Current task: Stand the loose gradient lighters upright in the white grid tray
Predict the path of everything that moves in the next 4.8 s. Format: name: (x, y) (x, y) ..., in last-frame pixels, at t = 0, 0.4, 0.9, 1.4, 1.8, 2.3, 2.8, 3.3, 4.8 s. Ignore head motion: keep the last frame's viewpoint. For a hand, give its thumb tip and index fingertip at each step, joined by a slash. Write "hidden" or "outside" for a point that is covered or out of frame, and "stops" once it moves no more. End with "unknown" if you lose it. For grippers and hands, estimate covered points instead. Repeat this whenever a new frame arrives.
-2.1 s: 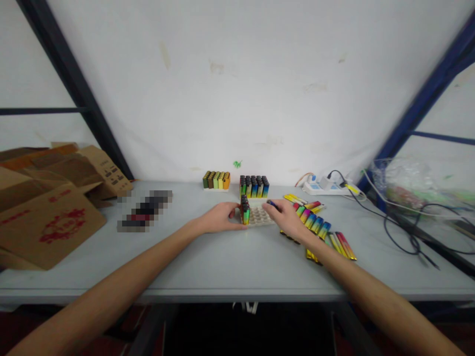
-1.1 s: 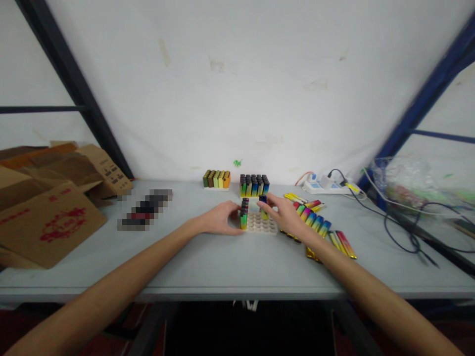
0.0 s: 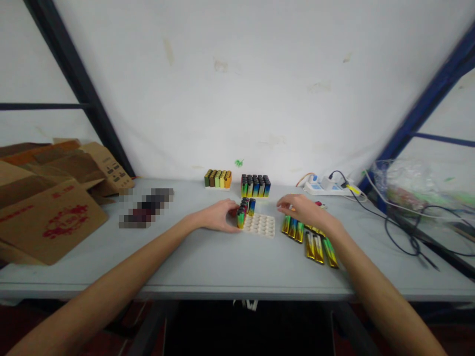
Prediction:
green-gold gradient lighter: (286, 223) (285, 220) (275, 202) (272, 198) (277, 203) (271, 201) (253, 210) stops
right hand: (279, 209)/(277, 209) (277, 223)/(283, 216) (274, 208)/(273, 208) (266, 198)/(268, 204) (268, 201)/(276, 211) (263, 201)/(265, 207) (254, 209)/(257, 212) (250, 209)/(258, 214) (284, 194)/(284, 192)

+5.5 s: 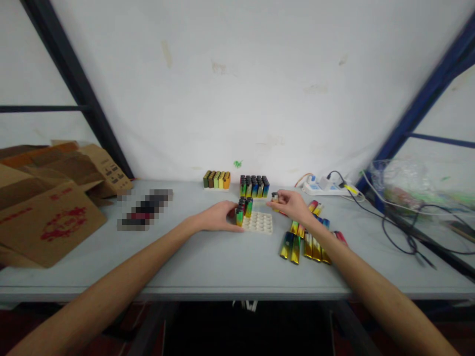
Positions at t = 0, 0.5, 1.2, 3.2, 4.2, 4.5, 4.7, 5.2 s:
silver-gold gradient lighter: (277, 198) (273, 196) (273, 203) (249, 213) stops
right hand: (267, 202)/(281, 205) (265, 200)/(271, 205) (267, 202)/(277, 212) unknown

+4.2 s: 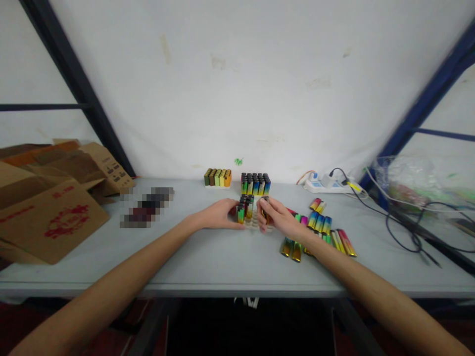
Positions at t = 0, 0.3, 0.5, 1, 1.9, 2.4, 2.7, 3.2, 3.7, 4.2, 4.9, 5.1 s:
silver-gold gradient lighter: (263, 209) (268, 203) (271, 203) (268, 200) (250, 214) stops
red-gold gradient lighter: (292, 212) (292, 212) (292, 212) (292, 212) (292, 212) (292, 212) (287, 207) (283, 202) (280, 207) (276, 202) (281, 199) (278, 196)
right hand: (261, 201)/(260, 213) (262, 199)/(273, 216) (263, 202)/(275, 215) (260, 202)/(262, 206) (250, 211)/(255, 214) (247, 219)/(253, 216) (256, 208)/(262, 213) (282, 205)/(285, 205) (277, 199)/(276, 203) (270, 198)/(272, 204) (278, 190)/(281, 205) (277, 185)/(272, 202)

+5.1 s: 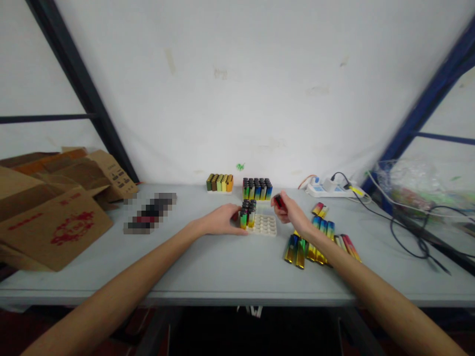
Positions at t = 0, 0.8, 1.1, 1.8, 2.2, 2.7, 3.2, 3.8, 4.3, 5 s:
red-gold gradient lighter: (280, 202) (256, 216) (252, 219) stops
red-gold gradient lighter: (318, 209) (318, 209) (318, 209) (318, 209) (309, 202) (289, 204) (284, 204) (290, 189) (295, 196) (286, 197)
silver-gold gradient lighter: (323, 212) (323, 212) (323, 212) (323, 212) (312, 210) hidden hidden hidden hidden hidden
right hand: (279, 190)/(274, 207) (250, 222)/(255, 220) (248, 224)/(257, 223) (317, 195)/(323, 197) (300, 203)/(307, 203) (283, 207)/(282, 206) (277, 208)/(274, 208) (274, 197)/(273, 194) (274, 193)/(285, 206) (270, 196)/(269, 201)

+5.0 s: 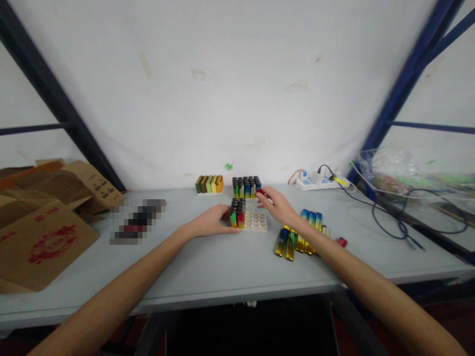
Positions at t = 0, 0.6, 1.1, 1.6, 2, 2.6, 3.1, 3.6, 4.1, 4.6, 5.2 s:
red-gold gradient lighter: (263, 195) (250, 208) (250, 207) (250, 207) (251, 208) (250, 208) (250, 208) (250, 208) hidden hidden hidden
silver-gold gradient lighter: hidden (280, 201) (280, 201) (280, 201) (275, 195) (271, 193) (269, 193) (266, 196) (252, 210) stops
right hand: (258, 194)/(258, 199) (249, 206)/(251, 206) (249, 207)/(250, 202) (250, 212)/(250, 207) (269, 196)/(269, 196) (268, 194)/(270, 200) (261, 192)/(275, 203) (258, 198)/(265, 204) (252, 206)/(254, 204) (248, 211)/(250, 204) (312, 190)/(309, 191)

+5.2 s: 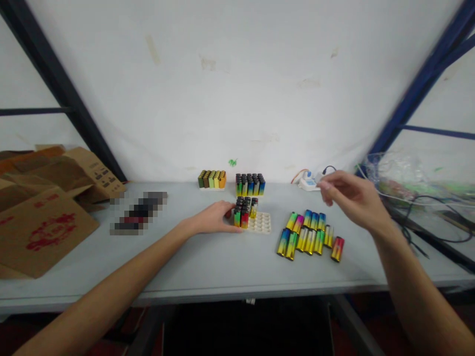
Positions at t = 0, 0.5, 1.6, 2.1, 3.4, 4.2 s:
red-gold gradient lighter: (338, 248) (343, 244) (295, 185) (284, 191) (253, 213) (253, 213)
right hand: (321, 190)/(317, 191) (340, 253)/(332, 244) (288, 182)/(292, 194) (275, 189)/(284, 200) (257, 208)/(265, 213) (275, 214)/(280, 208)

